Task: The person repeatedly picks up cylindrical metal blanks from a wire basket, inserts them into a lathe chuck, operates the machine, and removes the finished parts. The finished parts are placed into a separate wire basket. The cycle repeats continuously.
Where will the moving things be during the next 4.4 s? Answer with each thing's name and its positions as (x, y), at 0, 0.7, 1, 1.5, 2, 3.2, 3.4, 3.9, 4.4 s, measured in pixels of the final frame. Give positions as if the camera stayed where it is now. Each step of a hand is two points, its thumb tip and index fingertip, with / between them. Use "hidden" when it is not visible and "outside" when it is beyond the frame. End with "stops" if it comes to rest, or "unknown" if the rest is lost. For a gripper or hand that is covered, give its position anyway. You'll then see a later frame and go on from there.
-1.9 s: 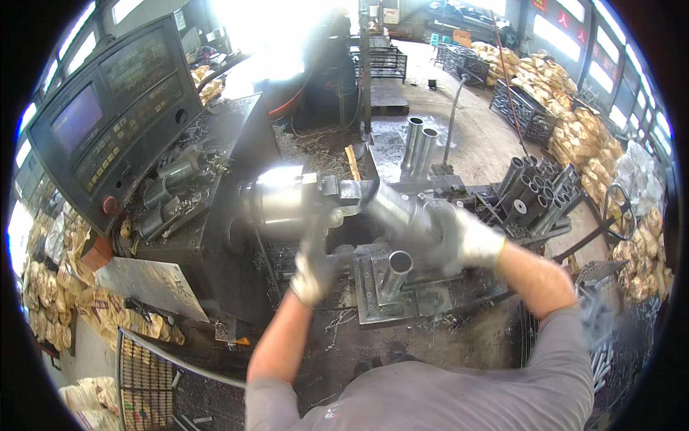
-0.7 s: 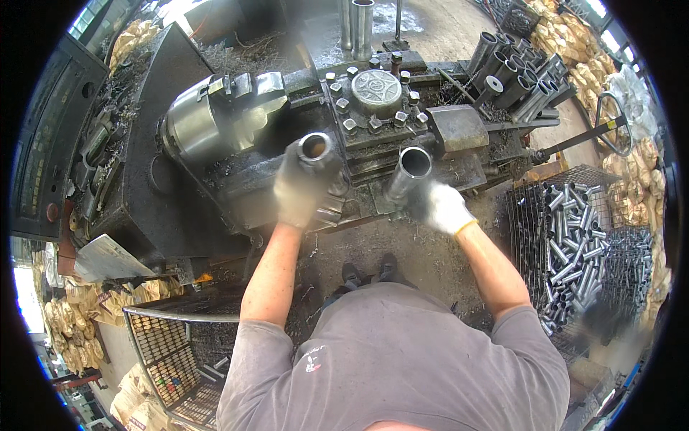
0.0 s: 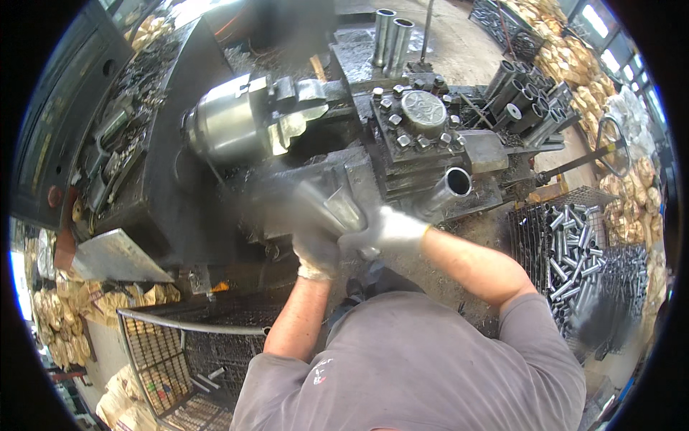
flared steel tube: (447, 191) (447, 191) (447, 191) (447, 191) (447, 191) (447, 191) (447, 191) (405, 225) outside
flared steel tube: (321, 210) (348, 90) (337, 103) (330, 99) (315, 92) (330, 95) (330, 95) (330, 95) hidden
left hand: (289, 210)/(316, 192) (297, 220)/(297, 215) (262, 285)/(264, 282) (242, 282)/(244, 279) (203, 305)/(220, 304) (101, 158)/(80, 151) (293, 274)/(289, 269) (356, 371)/(353, 368) (415, 429)/(415, 426)
right hand: (346, 238)/(360, 217) (380, 91)/(359, 77) (361, 119)/(352, 105) (352, 120)/(340, 109) (334, 111)/(340, 108) (498, 199)/(497, 186) (478, 215)/(475, 199) (392, 241)/(394, 219) outside

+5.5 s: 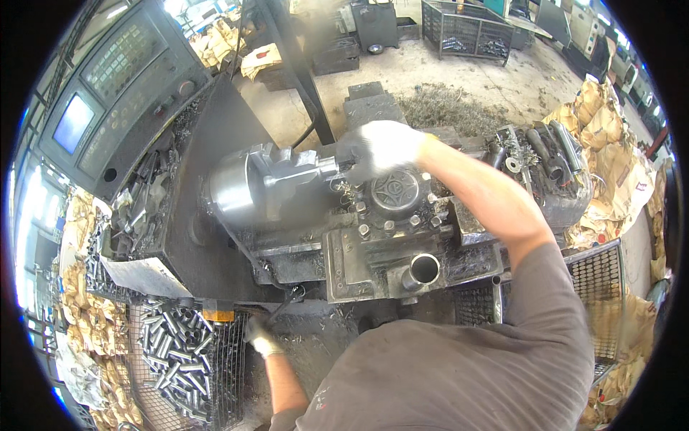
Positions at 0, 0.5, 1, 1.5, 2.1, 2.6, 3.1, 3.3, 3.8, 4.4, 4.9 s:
flared steel tube: (419, 274) (419, 274) (419, 274) (419, 274) (419, 274) (419, 274) (423, 268) (351, 312) (288, 279) (343, 150) (339, 162)
flared steel tube: (328, 168) (328, 168) (330, 163) (406, 98) (312, 279) (372, 300) hidden hidden hidden hidden hidden
steel half sleeve: hidden hidden hidden (415, 112) (305, 297) (356, 324) (356, 324) (327, 309) (274, 277) hidden hidden
steel half sleeve: hidden hidden hidden hidden (309, 270) (326, 281) (336, 291) (336, 309) (285, 280) hidden hidden
left hand: (253, 313)/(258, 311) (261, 254)/(242, 239) (263, 176)/(246, 151) (255, 179)/(243, 156) (311, 260)/(330, 236) (315, 256)/(336, 254) (322, 260)/(349, 265) (322, 273)/(346, 281) (259, 248)/(294, 245) (280, 282)/(286, 275) (259, 339)/(264, 338)
right hand: (362, 180)/(364, 165) (395, 112)/(404, 108) (352, 177)/(350, 171) (408, 138)/(417, 117) (318, 290)/(331, 260) (384, 327)/(394, 322) (417, 280)/(439, 252) (362, 307)/(354, 280) (330, 262)/(342, 243) (371, 143)/(365, 131) (360, 182)/(362, 166)

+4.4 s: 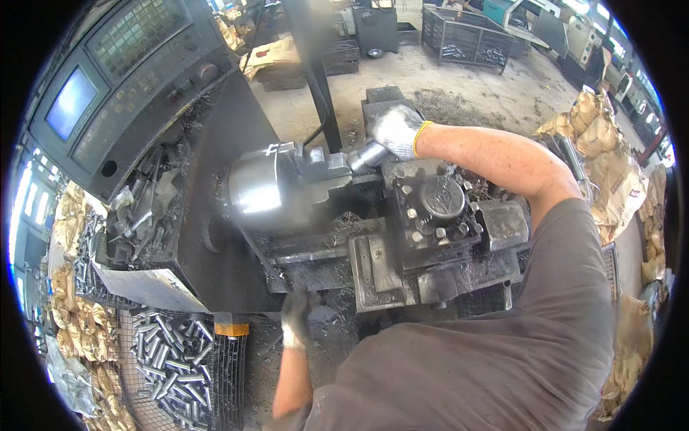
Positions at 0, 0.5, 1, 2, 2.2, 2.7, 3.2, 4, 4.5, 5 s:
flared steel tube: (368, 156) (361, 169) (339, 165) (355, 171) (355, 171) hidden hidden hidden hidden hidden
flared steel tube: hidden hidden hidden hidden hidden hidden hidden hidden (198, 368) outside
left hand: (298, 297)/(301, 289) (269, 356)/(274, 354) (229, 341)/(238, 344) (201, 113)/(169, 94) (272, 224)/(262, 213) outside outside outside (206, 403)/(207, 406) outside
right hand: (394, 150)/(387, 137) (382, 189)/(380, 173) (362, 184)/(362, 172) (485, 91)/(483, 83) (453, 198)/(442, 182) (315, 390)/(311, 386) outside/(308, 425) (211, 381)/(209, 366) (195, 370)/(194, 362) (155, 333)/(152, 329)

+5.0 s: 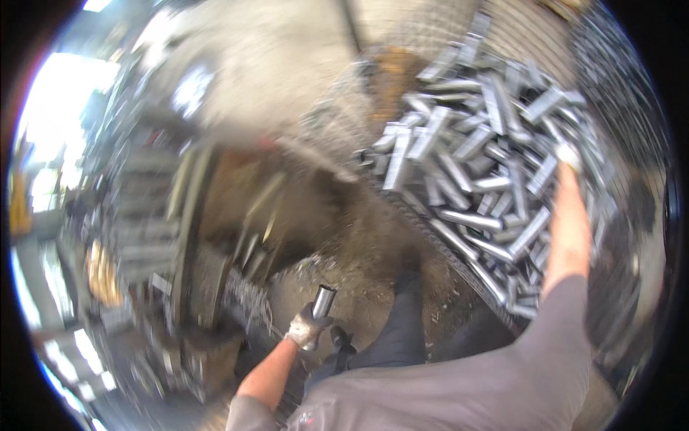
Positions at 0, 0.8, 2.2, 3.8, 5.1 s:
flared steel tube: hidden hidden (153, 323) (196, 388) (169, 391)
flared steel tube: (320, 309) (261, 405) (167, 389) (167, 389) (190, 400)
flared steel tube: (558, 136) (145, 367) (119, 290) (117, 317) (117, 317)
steel half sleeve: hidden hidden hidden (196, 385) (182, 389)
left hand: (330, 320)/(316, 309) (263, 397)/(260, 396) (144, 370)/(136, 372) (191, 388)/(194, 381) (182, 399)/(184, 387)
right hand: (552, 147)/(560, 142) (141, 379)/(137, 385) (143, 309)/(143, 301) (207, 400)/(210, 389) (181, 395)/(185, 385)

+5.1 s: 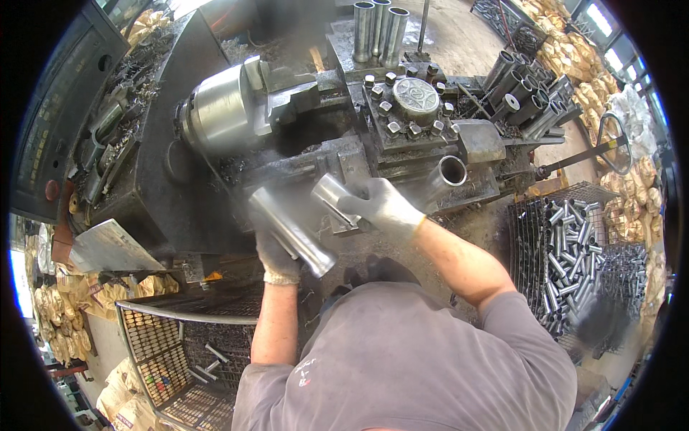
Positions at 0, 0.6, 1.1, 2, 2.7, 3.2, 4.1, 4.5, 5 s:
flared steel tube: (444, 180) (444, 180) (444, 180) (444, 180) (444, 180) (423, 184) outside outside outside
flared steel tube: (292, 232) (285, 102) (325, 96) (322, 86) (322, 86) (322, 86) hidden hidden hidden
steel half sleeve: (336, 199) (308, 84) hidden hidden hidden hidden hidden hidden hidden
left hand: (247, 216)/(286, 202) (316, 154)/(317, 148) (259, 276)/(259, 274) (173, 288)/(164, 292) (228, 233)/(222, 222) (344, 374)/(340, 374) (503, 376)/(502, 369) (519, 404)/(524, 396) outside
right hand: (339, 207)/(341, 199) (344, 117)/(313, 72) (350, 108)/(339, 94) (418, 63)/(416, 47) (495, 186)/(493, 173) (405, 207)/(411, 182) outside outside outside

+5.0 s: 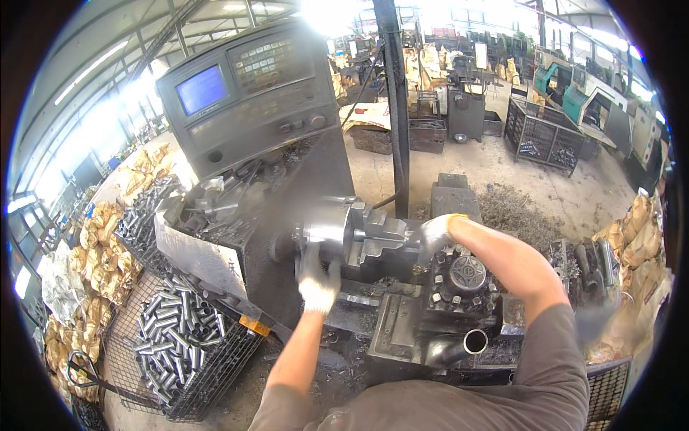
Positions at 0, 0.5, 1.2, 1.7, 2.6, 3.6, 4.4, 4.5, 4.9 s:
flared steel tube: (407, 237) (407, 237) (417, 234) (481, 191) (492, 420) hidden hidden hidden hidden
flared steel tube: (461, 347) (461, 347) (461, 347) (461, 347) (461, 347) (356, 331) (418, 239) (411, 240) (404, 239)
steel half sleeve: hidden hidden hidden (484, 211) (393, 342) (386, 324) hidden hidden hidden
steel half sleeve: hidden hidden hidden hidden (360, 350) (349, 332) hidden hidden hidden
left hand: (332, 267)/(320, 252) (350, 227)/(334, 205) (346, 229)/(332, 203) (347, 236)/(332, 208) (355, 323)/(378, 336) (347, 302)/(368, 306) (382, 306)/(381, 292) (349, 321)/(349, 312) (276, 340)/(278, 339)
right hand: (424, 268)/(423, 255) (501, 197)/(504, 198) (428, 259)/(436, 249) (469, 236)/(485, 201) outside (381, 337)/(396, 329) (435, 249)/(435, 238) (422, 256)/(426, 245) (413, 260)/(418, 249)

